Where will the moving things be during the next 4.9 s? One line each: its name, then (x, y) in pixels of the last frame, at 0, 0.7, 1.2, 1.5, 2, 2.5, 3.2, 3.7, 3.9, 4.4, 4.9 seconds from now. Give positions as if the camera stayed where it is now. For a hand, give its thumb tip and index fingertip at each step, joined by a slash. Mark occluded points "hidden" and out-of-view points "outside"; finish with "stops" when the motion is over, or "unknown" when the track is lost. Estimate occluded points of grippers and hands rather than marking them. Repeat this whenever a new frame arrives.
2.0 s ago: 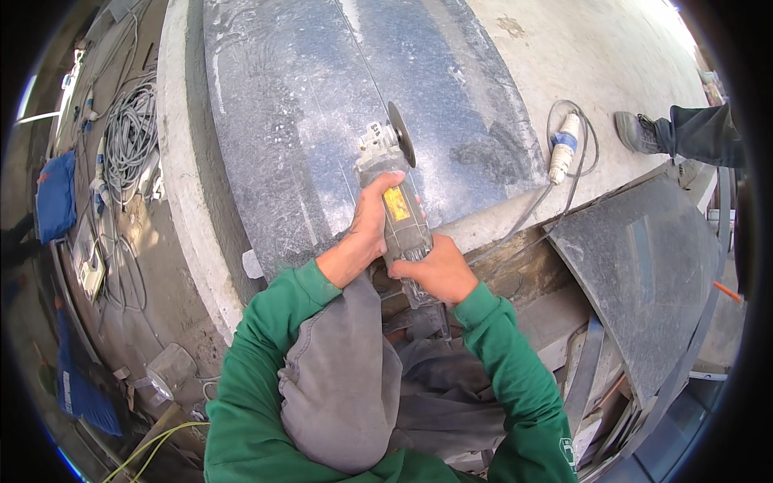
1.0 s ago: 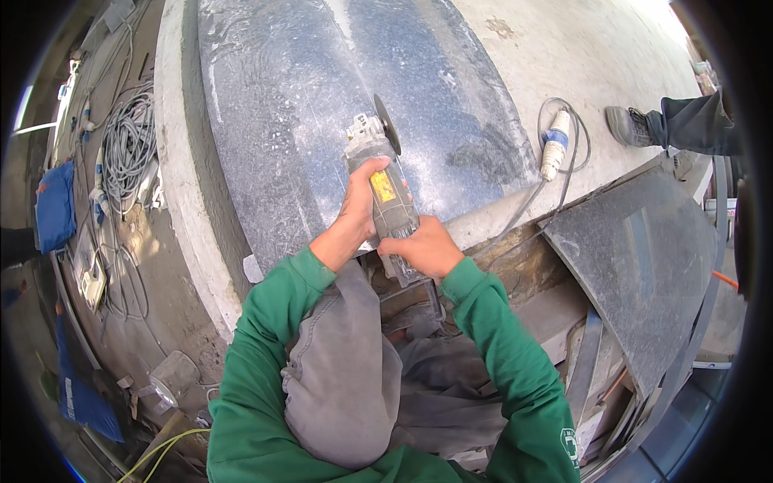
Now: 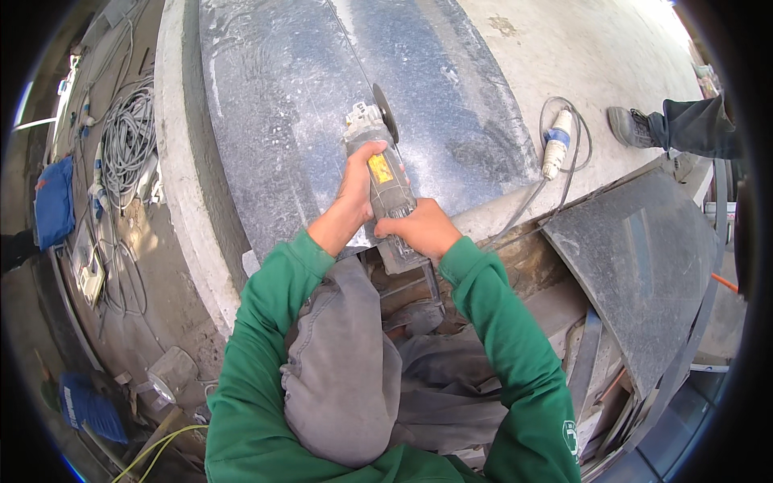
gray angle grinder with yellow label: (384, 170) (386, 171) (395, 214) (396, 219) (398, 225) (401, 232) (406, 237) (409, 241) (411, 242) (407, 233) (393, 199)
left hand: (382, 142)/(391, 155) (383, 143)/(392, 157) (395, 183)/(402, 195) (395, 187)/(404, 200) (397, 194)/(405, 206) (402, 201)/(410, 214) (404, 207)/(413, 219) (408, 212)/(413, 221) (410, 213)/(415, 223) (404, 204)/(411, 216) (393, 168)/(401, 181)
right hand: (379, 230)/(387, 226) (381, 232)/(387, 228) (393, 277)/(399, 262) (393, 280)/(399, 267) (395, 286)/(402, 271) (397, 292)/(404, 275) (402, 297)/(407, 280) (406, 301)/(410, 284) (407, 304)/(411, 286) (402, 295)/(405, 281) (391, 260)/(395, 250)

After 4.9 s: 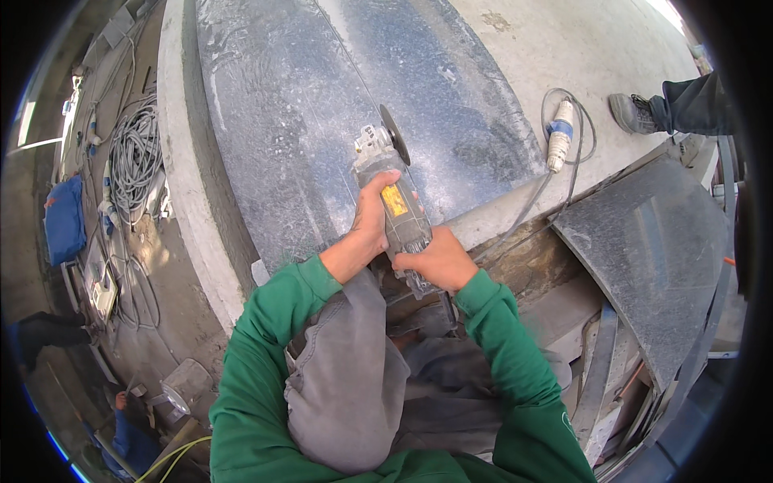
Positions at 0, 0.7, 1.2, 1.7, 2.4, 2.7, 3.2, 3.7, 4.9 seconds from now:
gray angle grinder with yellow label: (397, 202) (392, 187) (407, 226) (394, 182) (402, 213) (397, 195) (405, 227) (401, 212) (413, 243)
left hand: (395, 170)/(405, 183) (389, 159)/(399, 170) (405, 197)/(409, 204) (390, 157)/(400, 170) (398, 183)/(409, 195) (393, 168)/(402, 180) (403, 197)/(411, 208) (399, 184)/(407, 195) (409, 212)/(415, 221)
right hand: (398, 263)/(402, 253) (391, 246)/(396, 239) (405, 284)/(410, 273) (394, 244)/(400, 239) (401, 273)/(406, 263) (395, 255)/(401, 248) (405, 286)/(411, 274) (400, 272)/(408, 264) (409, 301)/(414, 286)

